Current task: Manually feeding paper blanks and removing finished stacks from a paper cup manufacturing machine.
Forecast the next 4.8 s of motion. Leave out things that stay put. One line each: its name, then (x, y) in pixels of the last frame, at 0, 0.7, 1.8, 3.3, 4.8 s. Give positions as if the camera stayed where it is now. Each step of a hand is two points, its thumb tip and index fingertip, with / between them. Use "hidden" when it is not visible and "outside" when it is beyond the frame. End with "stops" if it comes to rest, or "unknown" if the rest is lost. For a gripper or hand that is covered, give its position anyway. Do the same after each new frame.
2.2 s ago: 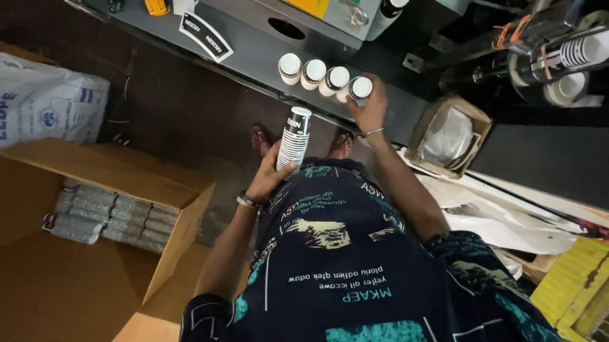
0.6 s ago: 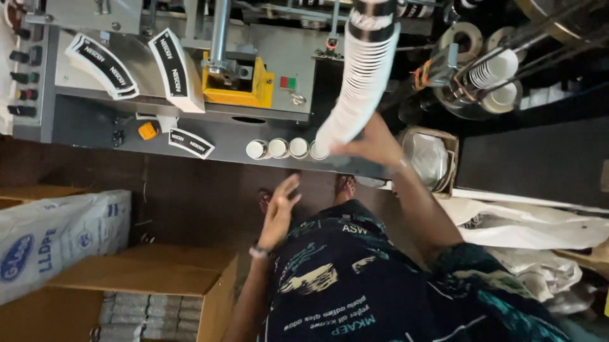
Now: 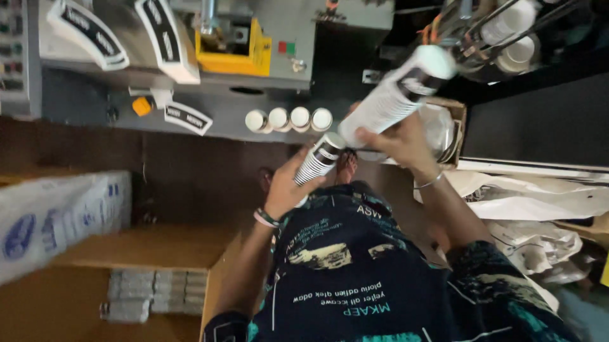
stack of paper cups: (398, 95) (341, 124) stops
stack of paper cups: (319, 160) (329, 159) (264, 148) (364, 126) (364, 126)
short stack of paper cups: hidden hidden hidden (337, 156) (287, 153)
left hand: (323, 178)/(309, 142) (328, 176)/(317, 152) (276, 182)/(259, 151) (340, 163)/(322, 116) (284, 166)/(284, 131)
right hand: (356, 136)/(361, 103) (344, 150)/(342, 143) (504, 27)/outside (354, 136)/(372, 101) (356, 133)/(360, 74)

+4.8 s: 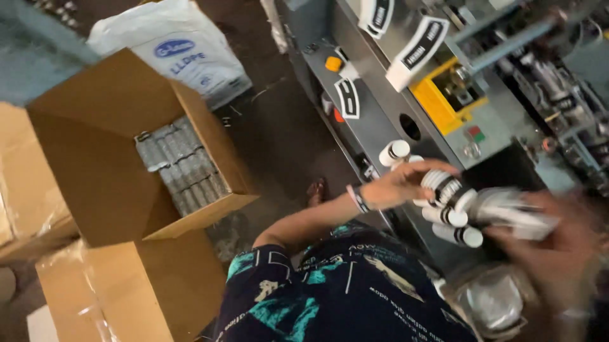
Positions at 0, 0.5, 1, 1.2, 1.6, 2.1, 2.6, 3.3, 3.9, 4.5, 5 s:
left hand: (432, 190)/(455, 172) (435, 201)/(448, 209) (311, 153)/(331, 165) (296, 122)/(320, 134) (276, 80)/(290, 87) (299, 11)/(301, 19) outside outside outside outside outside

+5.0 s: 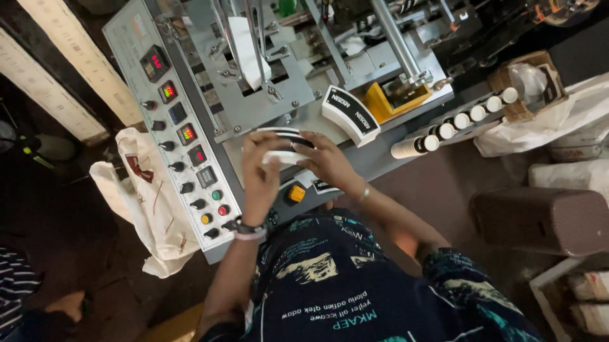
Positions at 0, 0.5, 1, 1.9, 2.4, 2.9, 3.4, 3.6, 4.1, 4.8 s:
thin bunch of printed cup blanks: hidden hidden (287, 150) (242, 143) (282, 161) hidden hidden hidden hidden hidden
thin bunch of printed cup blanks: hidden hidden hidden hidden hidden hidden (307, 133) (299, 143) (286, 143) (271, 156)
left hand: (279, 157)/(284, 144) (318, 172)/(317, 167) (305, 139)/(292, 118) (249, 132)/(238, 122) (273, 148)/(278, 144) (311, 164)/(304, 154) (322, 144)/(303, 111) (315, 135)/(303, 116) (300, 135)/(299, 138) (257, 142)/(266, 138)
right hand: (303, 160)/(300, 143) (349, 132)/(356, 117) (302, 193)/(307, 171) (299, 157)/(296, 143) (297, 179)/(304, 170) (346, 132)/(353, 118) (331, 159)/(335, 154) (307, 186)/(314, 173) (305, 169)/(319, 165) (290, 197)/(289, 175)

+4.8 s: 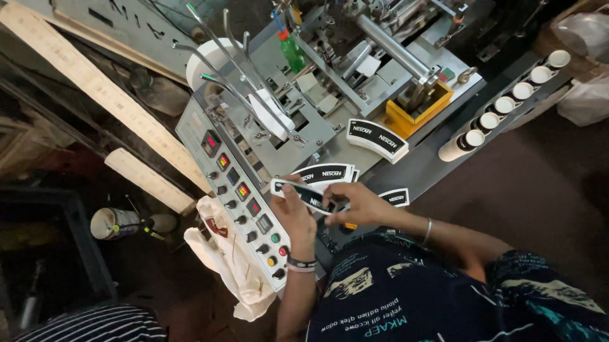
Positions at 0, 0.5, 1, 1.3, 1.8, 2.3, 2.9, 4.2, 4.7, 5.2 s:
thin bunch of printed cup blanks: (303, 195) (319, 177) hidden hidden hidden hidden hidden hidden hidden hidden
thin bunch of printed cup blanks: hidden hidden hidden (331, 151) (316, 187) (310, 184) (303, 195) hidden hidden hidden
thin bunch of printed cup blanks: hidden hidden hidden hidden hidden hidden hidden (311, 180) (313, 186) (264, 198)
left hand: (286, 187)/(295, 181) (294, 189)/(300, 176) (326, 188)/(327, 181) (323, 180)/(308, 156) (316, 180)/(310, 162) (307, 169)/(313, 174) (290, 184)/(298, 181) (321, 171)/(308, 156) (321, 183)/(318, 178) (266, 187)/(253, 181)
right hand: (331, 227)/(324, 207) (341, 189)/(332, 175) (378, 156)/(380, 141) (359, 177)/(359, 167) (342, 214)/(347, 206) (336, 201)/(339, 194) (329, 218)/(327, 201) (334, 218)/(336, 199) (343, 202)/(352, 202) (328, 191)/(319, 177)

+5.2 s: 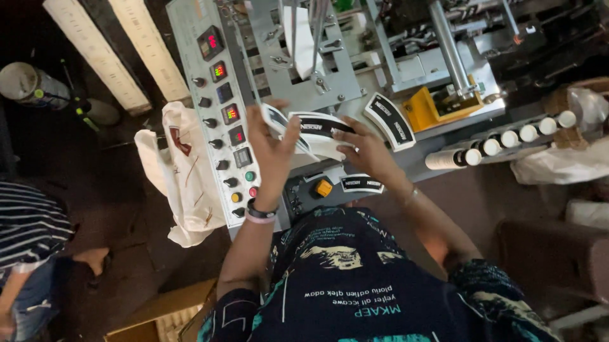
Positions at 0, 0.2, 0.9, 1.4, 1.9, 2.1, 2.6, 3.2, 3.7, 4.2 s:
thick pile of printed cup blanks: (319, 133) (319, 133) (319, 133) (319, 133) (319, 133) (319, 133) (319, 133) (324, 129) (318, 157) hidden
thin bunch of printed cup blanks: (285, 128) (307, 149) hidden hidden hidden hidden hidden hidden hidden hidden
thin bunch of printed cup blanks: hidden hidden hidden (438, 108) (367, 107) (360, 100) (323, 120) hidden hidden hidden
left hand: (294, 117)/(280, 105) (312, 136)/(311, 128) (334, 148)/(329, 143) (364, 145)/(357, 128) (383, 125)/(365, 92) (377, 114)/(363, 95) (312, 118)/(289, 103) (306, 115)/(296, 96) (306, 140)/(298, 131) (424, 142)/(448, 126)
right hand: (338, 151)/(335, 133) (331, 182)/(332, 154) (363, 133)/(369, 118) (420, 127)/(430, 115) (356, 160)/(361, 149) (349, 142)/(352, 137) (342, 146)/(343, 126) (344, 147)/(349, 129) (327, 176)/(322, 175) (384, 177)/(385, 153)

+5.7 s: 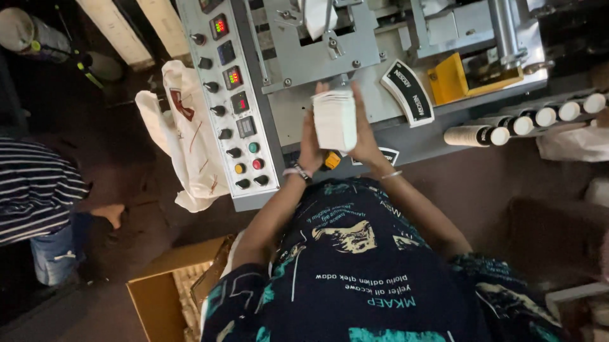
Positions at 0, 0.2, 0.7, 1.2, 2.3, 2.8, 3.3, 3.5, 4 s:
thick pile of printed cup blanks: (335, 120) (336, 126) (333, 126) (333, 125) (339, 124) (380, 110) (340, 23) outside outside
left hand: (313, 123)/(334, 111) (314, 127)/(319, 100) (323, 130)/(327, 112) (292, 134)/(276, 68) (311, 148)/(301, 104) (334, 138)/(298, 82) (336, 134)/(333, 115) (318, 148)/(315, 136) (319, 40)/(317, 38)
right hand: (323, 144)/(357, 87) (327, 150)/(360, 85) (328, 144)/(359, 90) (335, 148)/(354, 94) (358, 136)/(371, 90) (401, 141)/(402, 131) unknown

